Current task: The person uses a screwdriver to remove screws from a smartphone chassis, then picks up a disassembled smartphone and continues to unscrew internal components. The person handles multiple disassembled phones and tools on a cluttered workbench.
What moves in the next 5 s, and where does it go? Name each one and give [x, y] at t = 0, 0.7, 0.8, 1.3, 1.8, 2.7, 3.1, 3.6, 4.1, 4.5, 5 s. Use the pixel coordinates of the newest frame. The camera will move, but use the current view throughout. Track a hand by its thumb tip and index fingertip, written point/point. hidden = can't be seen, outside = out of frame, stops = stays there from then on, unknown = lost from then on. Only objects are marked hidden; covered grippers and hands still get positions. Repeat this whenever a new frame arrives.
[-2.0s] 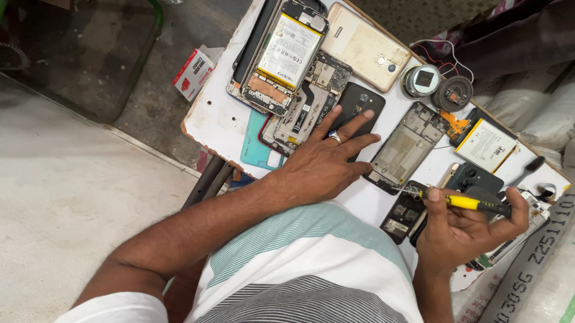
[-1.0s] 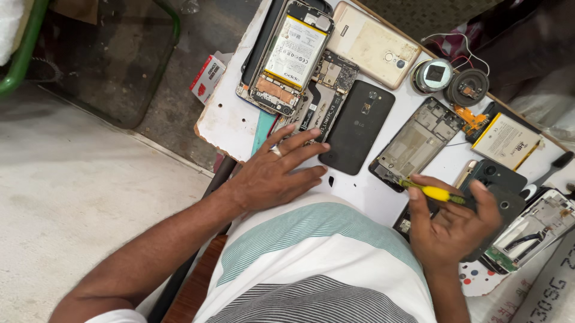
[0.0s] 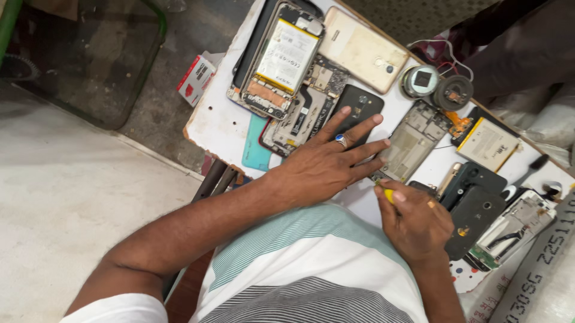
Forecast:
yellow and black screwdriver: [390, 194] [394, 184] [397, 189] [495, 212] [507, 218] [506, 175] [455, 204] [438, 210] [430, 216] [431, 214] [439, 216]
bare grey phone chassis: [411, 144] [411, 144] [411, 144] [411, 144] [404, 154] [413, 188] [426, 156] [422, 139] [425, 138] [426, 138] [441, 143]
left hand: [354, 174]/[379, 160] [363, 175]/[385, 159] [366, 171]/[388, 156] [402, 146]/[392, 128] [404, 139]/[402, 134] [417, 193]/[421, 181] [406, 175]/[415, 163] [395, 163]/[410, 151] [392, 179]/[400, 148] [388, 175]/[398, 147] [395, 180]/[411, 160]
right hand: [377, 187]/[398, 189] [380, 188]/[393, 190] [381, 190]/[395, 192] [470, 199]/[543, 204] [496, 216]/[549, 212] [480, 177]/[474, 173] [472, 185]/[451, 167] [448, 193]/[433, 176] [443, 199]/[430, 177] [429, 203]/[429, 179] [440, 203]/[438, 181]

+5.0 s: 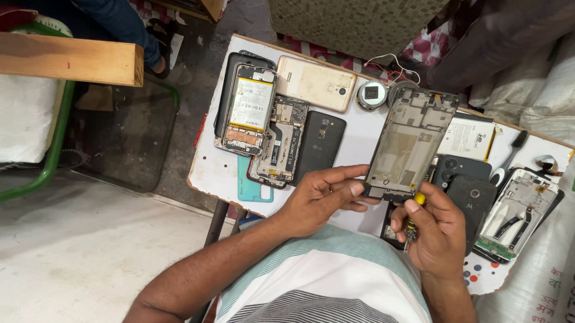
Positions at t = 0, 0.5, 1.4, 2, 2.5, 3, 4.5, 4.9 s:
yellow and black screwdriver: [414, 215] [418, 214] [416, 215] [454, 230] [563, 247] [553, 276] [445, 189] [432, 184]
bare grey phone chassis: [409, 144] [409, 153] [418, 155] [456, 156] [564, 176] [553, 207] [520, 217] [520, 217]
white Oppo phone with exposed battery: [249, 109] [249, 109] [249, 109] [249, 109] [244, 102] [250, 103] [389, 202] [414, 174]
left hand: [354, 189]/[370, 167] [355, 196]/[365, 176] [364, 205]/[365, 187] [232, 132]/[217, 116] [265, 139]/[223, 89] [261, 136]/[235, 89] [338, 187]/[358, 194] [365, 231]/[366, 202]
right hand: [411, 202]/[406, 181] [410, 210]/[408, 188] [411, 208]/[409, 194] [448, 208]/[445, 203] [562, 231]/[559, 232] [565, 251]/[558, 248] [431, 213]/[422, 196] [401, 214]/[414, 158]

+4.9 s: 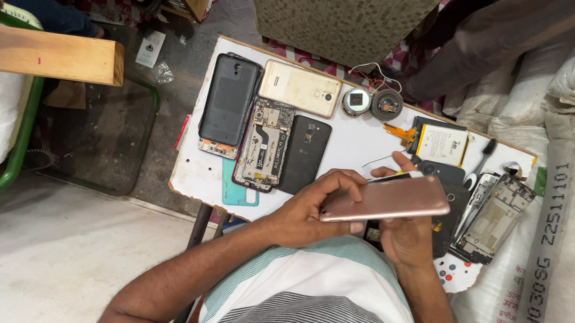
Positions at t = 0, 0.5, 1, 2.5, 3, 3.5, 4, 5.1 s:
yellow and black screwdriver: [416, 185] [400, 179] [419, 184] [400, 212] [412, 210] [407, 223] hidden hidden
white Oppo phone with exposed battery: [400, 177] [409, 218] [433, 220] [382, 185] [390, 180] [384, 177] [353, 173] [356, 180]
rose gold phone back cover: [385, 199] [318, 132] [299, 133] [224, 96] stops
left hand: [355, 232]/[355, 204] [290, 147]/[298, 142] [289, 155]/[285, 133] [237, 147]/[193, 103] [236, 136]/[198, 101] [329, 178]/[337, 171] [316, 154]/[323, 138] [338, 191]/[332, 146]
right hand: [389, 215]/[399, 161] [450, 230]/[413, 176] [465, 216]/[425, 192] [410, 186]/[405, 174] [421, 188]/[418, 175] [419, 201]/[412, 180] [362, 221]/[356, 215] [359, 212]/[352, 204]

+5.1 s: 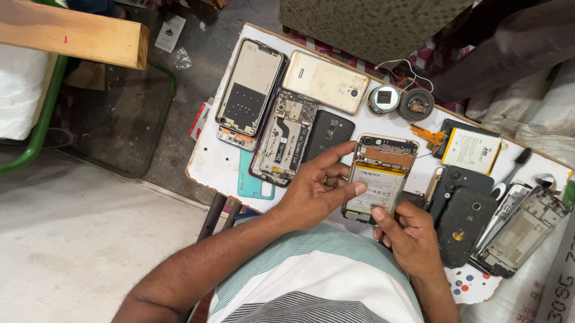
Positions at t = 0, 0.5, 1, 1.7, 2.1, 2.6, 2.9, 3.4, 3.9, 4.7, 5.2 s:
yellow and black screwdriver: hidden [393, 216] [391, 227] [388, 242] [391, 238] [389, 230] [386, 231] [392, 218] [398, 206] [478, 198] [455, 178]
white Oppo phone with exposed battery: [378, 179] [375, 180] [369, 183] [365, 181] [373, 178] [374, 174] [371, 176] [359, 186] [350, 185] [372, 178] [375, 184]
left hand: [359, 189]/[357, 143] [368, 199]/[358, 147] [370, 189]/[374, 167] [358, 167]/[370, 168] [353, 165]/[367, 172] [345, 163]/[363, 154] [347, 163]/[363, 154] [347, 168]/[350, 164] [350, 161]/[354, 154] [370, 206]/[373, 164] [368, 218]/[372, 176]
right hand: [378, 213]/[371, 204] [369, 216]/[369, 201] [369, 214]/[365, 206] [384, 205]/[364, 202] [392, 203]/[372, 198] [386, 200]/[371, 198] [379, 202]/[368, 206] [365, 213]/[356, 206] [384, 206]/[375, 201] [469, 199]/[548, 204] [449, 179]/[490, 168]

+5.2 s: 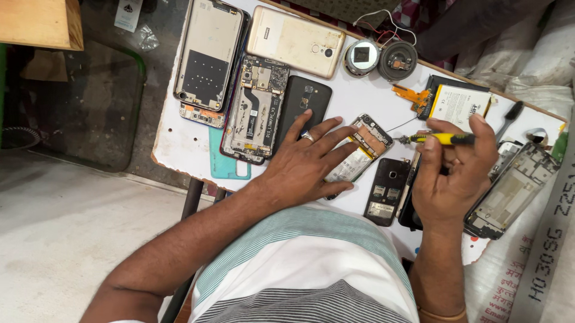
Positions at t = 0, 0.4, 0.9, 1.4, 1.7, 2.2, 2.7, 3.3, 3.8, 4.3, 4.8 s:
yellow and black screwdriver: [438, 138] [456, 141] [444, 139] [440, 139] [431, 135] [416, 119] [416, 113] [423, 113] [425, 109] [423, 109] [418, 109]
left hand: [351, 190]/[353, 144] [352, 198]/[352, 144] [351, 198]/[351, 145] [351, 198]/[351, 144] [348, 200]/[352, 144] [336, 199]/[349, 142] [340, 199]/[348, 140] stops
right hand: [432, 140]/[476, 122] [438, 143]/[506, 129] [428, 140]/[487, 126] [425, 139]/[479, 121] [419, 135]/[463, 113] [401, 130]/[446, 108] [399, 119]/[447, 94] [400, 116]/[456, 93] [403, 117]/[461, 85] [400, 125]/[454, 89] [403, 121]/[446, 90]

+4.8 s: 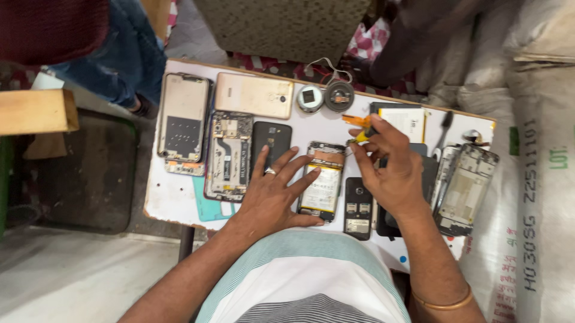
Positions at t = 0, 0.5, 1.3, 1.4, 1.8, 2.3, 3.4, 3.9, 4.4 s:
yellow and black screwdriver: [362, 136] [362, 142] [365, 142] [367, 142] [364, 137] [370, 139] [344, 149] [339, 151] [334, 135]
left hand: [319, 227]/[316, 172] [317, 228]/[314, 173] [318, 227]/[315, 173] [319, 227]/[314, 173] [317, 227]/[314, 172] [318, 227]/[315, 173] [325, 202]/[312, 149] [336, 202]/[324, 160] [322, 207]/[314, 171]
right hand: [354, 147]/[378, 119] [354, 147]/[383, 126] [354, 150]/[384, 127] [352, 145]/[386, 122] [353, 143]/[385, 123] [356, 142]/[394, 119] [335, 158]/[356, 136] [328, 158]/[349, 136] [325, 144]/[346, 120]

